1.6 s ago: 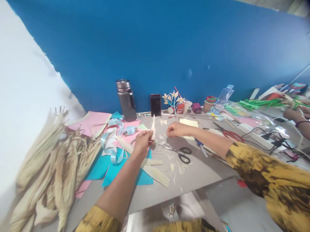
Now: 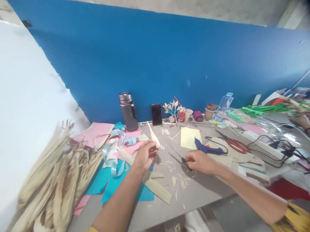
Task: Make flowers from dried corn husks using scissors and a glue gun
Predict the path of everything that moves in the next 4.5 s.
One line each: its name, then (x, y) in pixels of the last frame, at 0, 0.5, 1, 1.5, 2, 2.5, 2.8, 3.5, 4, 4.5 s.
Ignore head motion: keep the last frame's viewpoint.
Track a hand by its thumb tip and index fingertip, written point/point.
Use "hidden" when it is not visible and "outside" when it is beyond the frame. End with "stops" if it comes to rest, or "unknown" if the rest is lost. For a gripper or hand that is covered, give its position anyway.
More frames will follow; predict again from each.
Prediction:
black-handled scissors: (183, 162) (162, 152) (163, 154) (164, 154) (165, 154) (164, 153) (164, 154) (165, 154) stops
left hand: (157, 143)/(153, 144) (154, 142)/(152, 145) (155, 144)/(153, 146) (157, 143)/(155, 146) (155, 146)/(154, 147) (155, 143)/(152, 145) (153, 140)/(152, 142) (151, 139)/(152, 142) (155, 142)/(153, 144) (154, 142)/(152, 145)
right hand: (186, 165)/(187, 165) (164, 151)/(162, 162) (162, 156)/(166, 167) (162, 157)/(167, 166) (162, 158)/(169, 167) (164, 156)/(165, 167) (164, 156)/(165, 167) (163, 158)/(167, 169) (162, 158)/(166, 169) (161, 160)/(169, 170)

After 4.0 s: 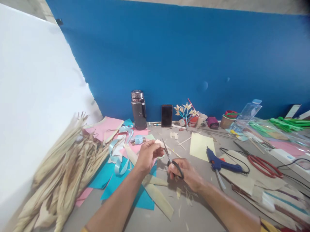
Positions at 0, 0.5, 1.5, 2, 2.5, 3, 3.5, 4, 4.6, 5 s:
small pointed corn husk piece: (159, 144) (158, 144) (172, 154) (177, 157) (176, 156) (175, 159) (163, 144) stops
black-handled scissors: (170, 161) (171, 163) (185, 147) (190, 146) (187, 147) (185, 147) (172, 158) (171, 160) stops
left hand: (162, 145)/(159, 147) (161, 145)/(159, 148) (175, 155)/(172, 155) (177, 158)/(172, 160) (177, 156)/(172, 158) (178, 156)/(172, 158) (165, 145)/(159, 147) (165, 145)/(159, 147) (163, 146)/(156, 146) (164, 149)/(157, 149)
right hand: (168, 165)/(171, 177) (167, 167)/(174, 179) (175, 155)/(178, 152) (181, 152)/(182, 150) (177, 153)/(178, 152) (177, 154)/(179, 153) (172, 160)/(169, 171) (169, 164)/(172, 177) (167, 165)/(174, 178) (170, 164)/(171, 177)

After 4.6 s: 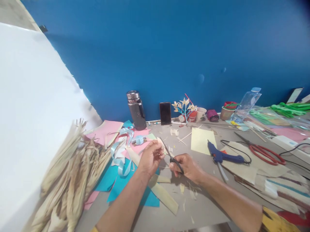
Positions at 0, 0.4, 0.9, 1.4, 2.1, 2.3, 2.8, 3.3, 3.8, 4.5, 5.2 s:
small pointed corn husk piece: (161, 144) (162, 145) (162, 145) (163, 147) (161, 144) (160, 144) (162, 144) (173, 153) (175, 156) (166, 144) (167, 146)
black-handled scissors: (172, 159) (173, 158) (173, 159) (173, 158) (173, 159) (173, 160) (175, 153) (185, 147) (186, 145) (173, 158) (178, 151)
left hand: (163, 145)/(156, 145) (163, 148)/(157, 148) (163, 149)/(160, 149) (164, 149)/(160, 149) (163, 145)/(159, 146) (163, 146)/(159, 147) (164, 146)/(158, 147) (176, 154)/(172, 155) (175, 157)/(172, 157) (167, 145)/(164, 149) (168, 146)/(165, 148)
right hand: (168, 164)/(177, 174) (170, 163)/(174, 174) (169, 164)/(177, 176) (171, 161)/(177, 173) (171, 163)/(174, 176) (169, 165)/(177, 178) (172, 158)/(174, 169) (176, 154)/(178, 152) (178, 153)/(179, 153) (169, 162)/(175, 173) (173, 155)/(178, 164)

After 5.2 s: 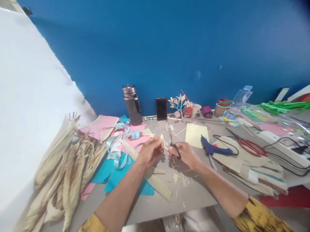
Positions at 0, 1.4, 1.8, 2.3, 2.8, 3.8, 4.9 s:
small pointed corn husk piece: (162, 140) (163, 138) (170, 143) (178, 150) (180, 156) (182, 159) (183, 156)
black-handled scissors: (172, 144) (181, 153) (182, 148) (184, 139) stops
left hand: (163, 140)/(160, 142) (163, 139)/(160, 141) (172, 145)/(168, 147) (179, 149)/(175, 155) (180, 154)/(176, 162) (184, 158)/(180, 165) (185, 157)/(180, 163)
right hand: (168, 148)/(172, 157) (186, 158)/(187, 157) (172, 146)/(175, 150) (185, 150)/(183, 154) (182, 154)/(183, 157) (183, 157)/(184, 157) (184, 152)/(184, 150)

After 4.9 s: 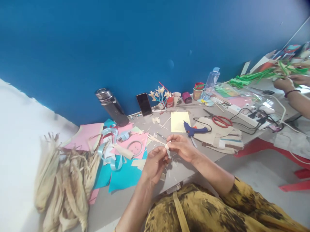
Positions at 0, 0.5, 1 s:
small pointed corn husk piece: (167, 146) (165, 140) (147, 123)
left hand: (168, 148)/(166, 153) (165, 144)/(164, 147) (150, 128)/(147, 129)
right hand: (167, 144)/(167, 141) (164, 142)/(167, 145) (168, 146)/(171, 149)

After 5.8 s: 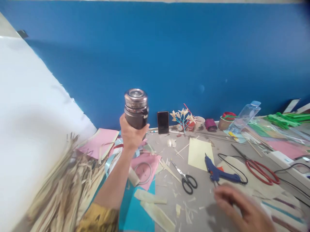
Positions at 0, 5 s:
dark steel thermos: (136, 115) outside
round steel thermos lid: (136, 98) outside
left hand: (147, 126)/(129, 115) outside/(192, 213)

